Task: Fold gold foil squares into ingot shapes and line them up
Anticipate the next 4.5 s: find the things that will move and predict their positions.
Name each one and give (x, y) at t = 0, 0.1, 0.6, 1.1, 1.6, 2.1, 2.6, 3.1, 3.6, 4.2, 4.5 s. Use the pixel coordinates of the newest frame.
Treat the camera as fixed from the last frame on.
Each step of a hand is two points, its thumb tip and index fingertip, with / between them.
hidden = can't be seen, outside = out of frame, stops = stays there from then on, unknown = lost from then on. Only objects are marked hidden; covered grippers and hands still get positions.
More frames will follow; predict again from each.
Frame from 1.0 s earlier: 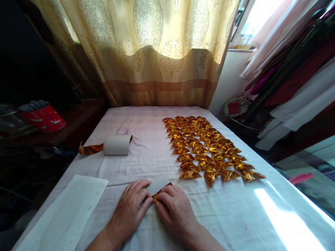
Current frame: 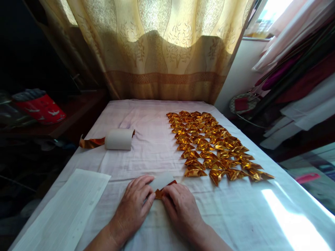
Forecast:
right hand: (165, 195)/(163, 199) (165, 194)/(163, 198) (163, 194)/(162, 199) (164, 194)/(161, 198) (163, 194)/(161, 199) (163, 195)/(161, 199) (163, 195)/(161, 200) (184, 129)/(183, 128) (178, 126)/(179, 127) (190, 135)/(187, 132) (192, 139)/(185, 134)

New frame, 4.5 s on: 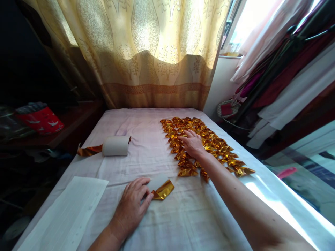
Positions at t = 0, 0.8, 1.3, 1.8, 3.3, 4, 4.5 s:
gold foil square folded into an ingot: (161, 188) (161, 188) (161, 190) (162, 188) (160, 190) (161, 186) (159, 197)
left hand: (150, 194)/(149, 197) (150, 193)/(149, 197) (151, 193)/(149, 196) (152, 193)/(149, 196) (147, 195)/(148, 198) (156, 195)/(156, 197) (148, 200)/(155, 200)
right hand: (184, 142)/(178, 138) (186, 147)/(179, 144) (171, 195)/(163, 192) (163, 203)/(156, 195) (165, 211)/(160, 204) (171, 202)/(162, 193) (168, 203)/(165, 202)

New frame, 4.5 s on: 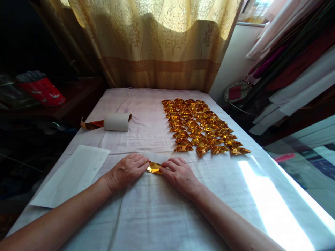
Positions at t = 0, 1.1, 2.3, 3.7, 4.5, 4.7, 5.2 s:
left hand: (144, 167)/(150, 168) (153, 185)/(157, 172) (156, 185)/(159, 173) (148, 174)/(149, 171) (146, 169)/(148, 166) (146, 170)/(148, 166) (148, 172)/(151, 169)
right hand: (162, 171)/(159, 171) (162, 166)/(164, 170) (166, 165)/(162, 166) (159, 175)/(158, 171) (162, 167)/(162, 169) (161, 166)/(161, 167) (152, 180)/(150, 162)

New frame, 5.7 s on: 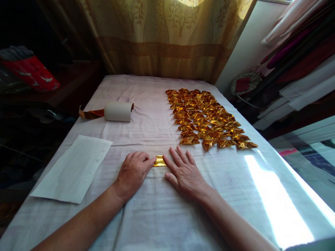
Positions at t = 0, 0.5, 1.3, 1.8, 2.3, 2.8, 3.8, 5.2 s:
gold foil square folded into an ingot: (160, 161) (159, 162) (166, 162) (167, 157) (166, 162) (163, 161) (164, 162) (161, 159)
left hand: (154, 164)/(156, 162) (144, 167)/(151, 164) (160, 162)/(162, 160) (163, 162)/(168, 162) (160, 165)/(162, 165) (162, 172)/(160, 172) (164, 173)/(160, 171) (159, 176)/(163, 172)
right hand: (165, 174)/(163, 157) (168, 174)/(165, 157) (174, 168)/(172, 166) (176, 168)/(168, 160) (165, 174)/(162, 175) (167, 170)/(166, 172) (170, 167)/(169, 167) (170, 168)/(168, 167)

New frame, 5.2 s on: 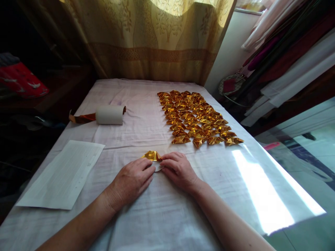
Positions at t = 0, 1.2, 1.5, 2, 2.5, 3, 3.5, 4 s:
left hand: (151, 176)/(156, 172) (152, 180)/(160, 169) (153, 179)/(159, 170) (147, 175)/(152, 176) (141, 166)/(142, 167) (146, 165)/(146, 162) stops
right hand: (162, 167)/(160, 167) (161, 164)/(160, 163) (162, 163)/(160, 162) (162, 162)/(159, 163) (159, 165)/(157, 166) (155, 170)/(153, 163) (152, 168)/(153, 163) (152, 171)/(153, 162)

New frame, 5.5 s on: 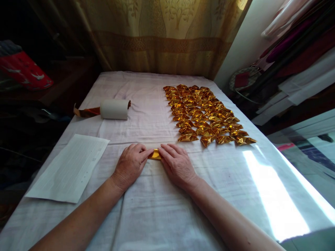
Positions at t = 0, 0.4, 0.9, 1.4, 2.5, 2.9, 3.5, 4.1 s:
gold foil square folded into an ingot: (155, 154) (155, 154) (154, 153) (158, 153) (159, 145) (162, 146) (170, 148) (189, 145)
left hand: (147, 155)/(154, 151) (147, 156)/(153, 152) (149, 156)/(153, 151) (150, 160)/(153, 153) (150, 147)/(152, 147) (153, 149)/(156, 148) (161, 149)/(162, 150) (165, 151)/(165, 154)
right hand: (162, 159)/(157, 150) (160, 170)/(159, 152) (157, 172)/(154, 154) (167, 161)/(162, 152) (170, 148)/(164, 145) (172, 148)/(165, 145) (179, 150)/(173, 148) (200, 145)/(197, 143)

